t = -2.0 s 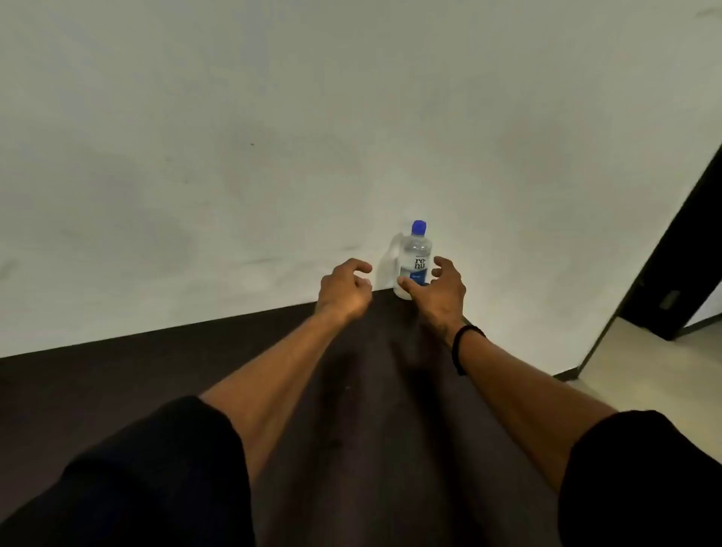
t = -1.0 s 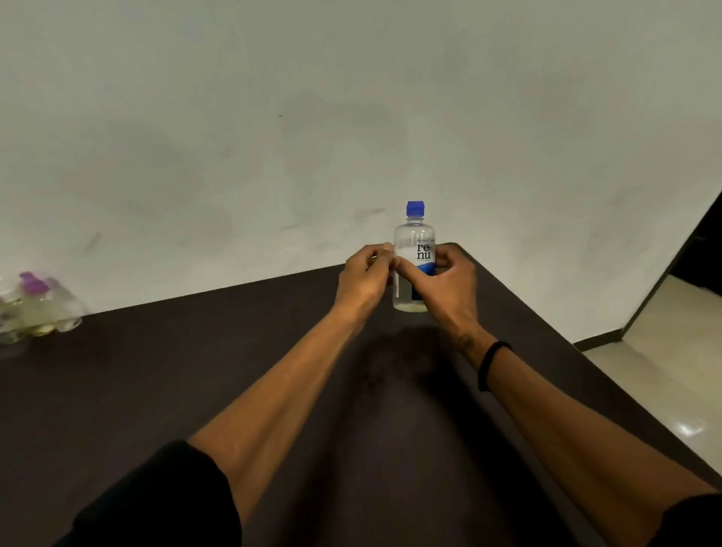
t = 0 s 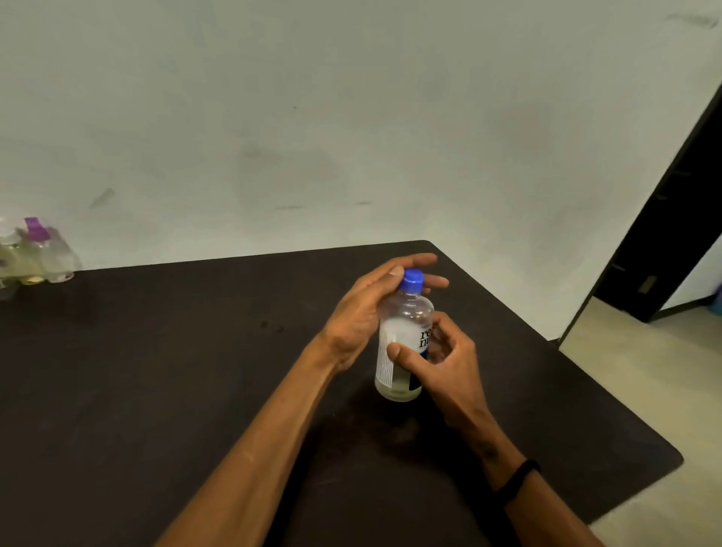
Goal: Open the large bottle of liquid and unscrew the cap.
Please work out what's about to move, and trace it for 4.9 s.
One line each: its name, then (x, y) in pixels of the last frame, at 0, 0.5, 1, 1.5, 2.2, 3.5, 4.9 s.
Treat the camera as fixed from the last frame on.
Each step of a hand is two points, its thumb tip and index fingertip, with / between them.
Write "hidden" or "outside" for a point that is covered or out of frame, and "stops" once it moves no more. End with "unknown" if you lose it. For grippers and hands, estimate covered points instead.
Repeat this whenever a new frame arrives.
large clear renu bottle: (404, 344) (404, 346) (409, 340) (411, 340) (410, 340) (416, 337) (445, 322)
blue bottle cap: (412, 281) (417, 284) (421, 281) (420, 282) (420, 281) (427, 276) (394, 348)
left hand: (398, 271)/(426, 264) (408, 284)/(423, 268) (424, 290)/(422, 270) (409, 284)/(417, 272) (424, 292)/(421, 273) (429, 290)/(426, 267) (402, 357)/(403, 316)
right hand: (387, 350)/(408, 319) (383, 353)/(411, 316) (395, 349)/(421, 314) (392, 348)/(421, 313) (392, 350)/(422, 312) (398, 346)/(431, 310) (420, 325)/(462, 304)

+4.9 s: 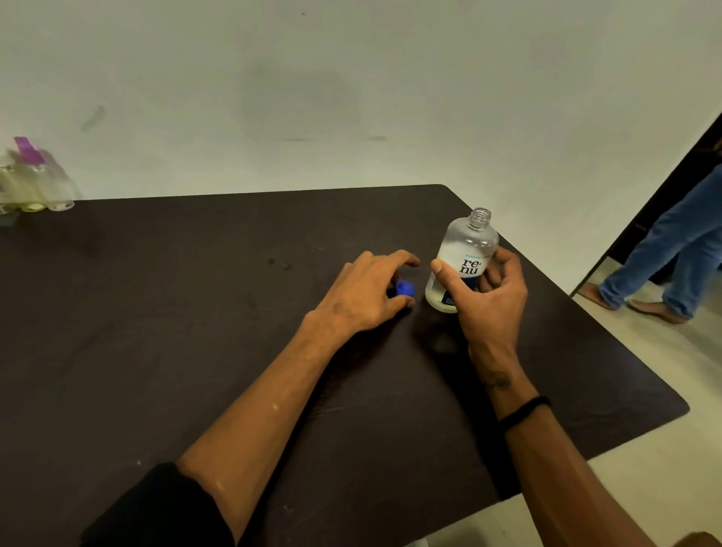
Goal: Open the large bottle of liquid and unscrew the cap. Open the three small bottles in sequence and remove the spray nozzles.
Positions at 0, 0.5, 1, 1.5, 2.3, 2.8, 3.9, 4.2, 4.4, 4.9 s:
small clear bottle: (50, 187) (50, 187) (50, 187) (50, 187) (66, 200) (215, 266) (294, 295) (291, 296) (294, 290) (299, 288)
purple spray nozzle: (28, 151) (28, 151) (28, 151) (28, 151) (59, 156) (202, 213) (283, 244) (275, 241) (286, 242) (291, 238)
left hand: (413, 299)/(416, 258) (304, 308)/(307, 287) outside outside outside (172, 216)/(206, 205) (278, 252)/(300, 241) (289, 252)/(291, 238) (258, 231)/(302, 245) (281, 240)/(302, 247)
right hand: (434, 267)/(480, 248) (356, 315)/(397, 302) (83, 222)/(109, 203) (19, 183)/(62, 163) (41, 185)/(76, 183) (199, 253)/(212, 245) (292, 283)/(279, 278) (288, 285)/(277, 273) (294, 278)/(281, 268) (297, 277)/(287, 266)

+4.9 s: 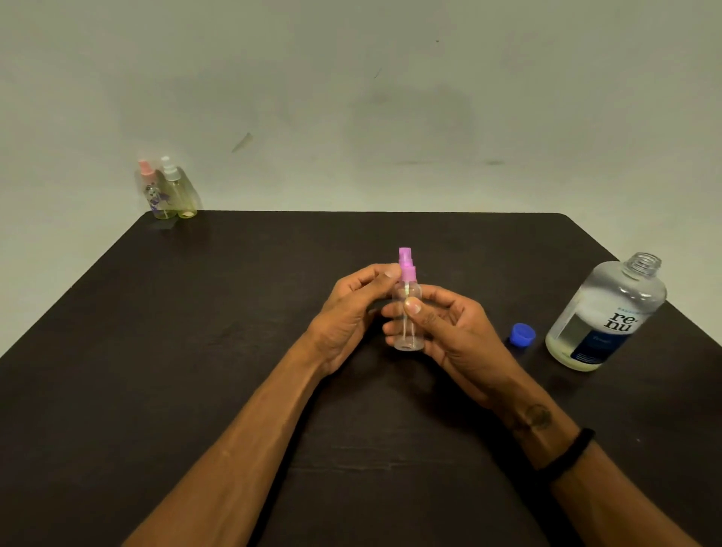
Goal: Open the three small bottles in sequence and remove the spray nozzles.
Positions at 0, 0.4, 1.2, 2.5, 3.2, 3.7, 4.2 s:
small clear bottle: (408, 317) (408, 315) (409, 314) (419, 305) (423, 299) stops
purple spray nozzle: (406, 265) (408, 265) (409, 262) (348, 249) (348, 286) (366, 279) (366, 279)
left hand: (397, 267)/(413, 275) (380, 266)/(416, 273) (382, 264)/(409, 274) (356, 253)/(358, 245) (355, 279)/(339, 278) (364, 266)/(334, 265) (185, 245)/(204, 248)
right hand: (410, 307)/(397, 292) (410, 305)/(398, 290) (413, 305)/(401, 288) (416, 305)/(416, 283) (414, 306)/(433, 279) (412, 305)/(464, 250) (250, 252)/(268, 233)

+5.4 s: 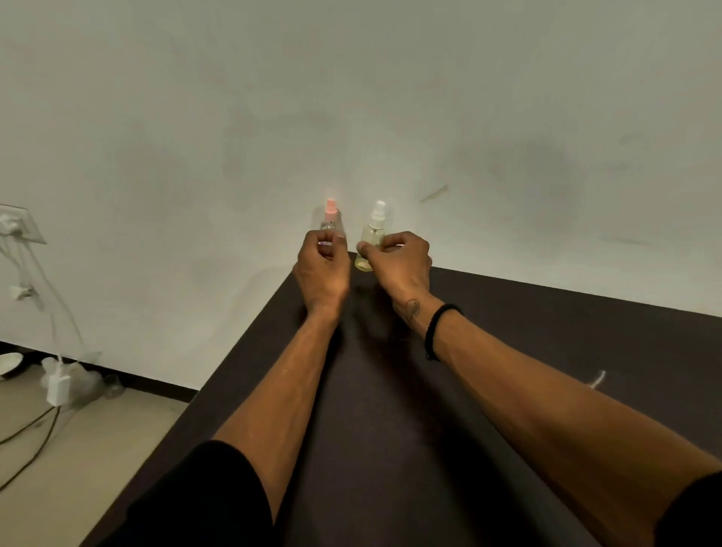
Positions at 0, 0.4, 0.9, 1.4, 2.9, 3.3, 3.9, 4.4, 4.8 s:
small yellow-tinted bottle: (369, 246) (482, 394) outside (702, 537) (704, 506) (707, 502) (694, 495) (706, 499) (688, 476)
white spray nozzle: (378, 212) (506, 341) (696, 473) (721, 452) (712, 427) (706, 422) (668, 395) (543, 361) (551, 375)
left hand: (338, 232)/(336, 239) (459, 327)/(485, 317) (661, 467)/(696, 450) (677, 444)/(704, 430) (713, 453)/(676, 403) (675, 414)/(673, 394) (657, 412)/(634, 372) (541, 363)/(522, 341) (548, 367)/(525, 356)
right hand: (360, 243)/(379, 244) (484, 393)/(481, 379) outside/(610, 501) outside/(652, 492) (706, 509)/(682, 448) (705, 502)/(696, 444) (686, 506)/(682, 448) (681, 509)/(702, 453) (654, 485)/(698, 451)

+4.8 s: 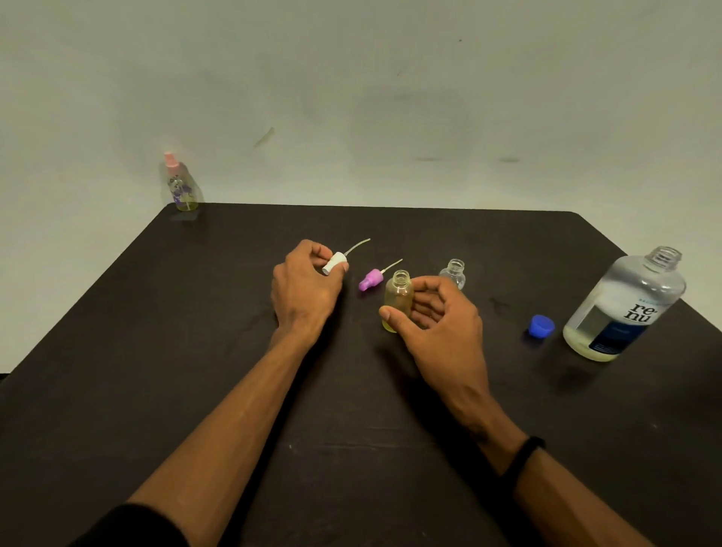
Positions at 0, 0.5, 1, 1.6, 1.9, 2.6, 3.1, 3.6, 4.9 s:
white spray nozzle: (335, 263) (352, 265) (361, 272) stops
small bottle with purple flower print: (182, 193) (182, 193) (182, 193) (182, 193) (176, 186) (217, 215) (319, 312) (398, 356) (384, 361)
light pink spray nozzle: (171, 161) (171, 161) (171, 161) (171, 161) (169, 161) (203, 179) (352, 268) (398, 293) (383, 297)
left hand: (344, 260)/(329, 256) (358, 260)/(344, 255) (306, 236)/(313, 258) (207, 220)/(190, 216) (198, 191)/(163, 187) (231, 207)/(216, 212) (342, 315)/(329, 284) (386, 303)/(414, 287) (381, 311)/(386, 288)
right hand: (382, 313)/(407, 286) (382, 308)/(408, 283) (385, 334)/(418, 326) (254, 276)/(264, 276) (253, 265)/(257, 264) (261, 253)/(267, 256) (338, 303)/(325, 296) (409, 334)/(369, 334) (394, 347)/(374, 326)

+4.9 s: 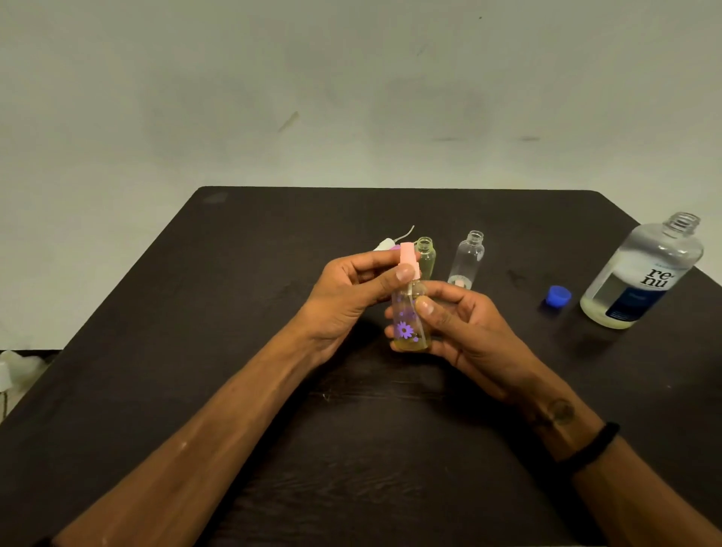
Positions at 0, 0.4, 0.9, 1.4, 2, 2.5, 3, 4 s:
small bottle with purple flower print: (410, 318) (410, 314) (408, 315) (409, 313) (406, 313) (409, 308) (414, 309) (340, 273)
light pink spray nozzle: (408, 261) (412, 260) (408, 260) (409, 259) (387, 243) (323, 230) (355, 234) (367, 241)
left hand: (406, 274)/(409, 256) (401, 266)/(417, 266) (408, 278)/(407, 256) (394, 267)/(407, 253) (393, 259)/(390, 240) (338, 233)/(332, 226) (365, 231)/(351, 227) (304, 229)/(325, 241)
right hand: (418, 307)/(399, 291) (420, 303)/(402, 289) (418, 305)/(401, 285) (418, 303)/(403, 286) (415, 308)/(401, 288) (419, 305)/(405, 287) (414, 305)/(418, 284) (329, 277)/(353, 251)

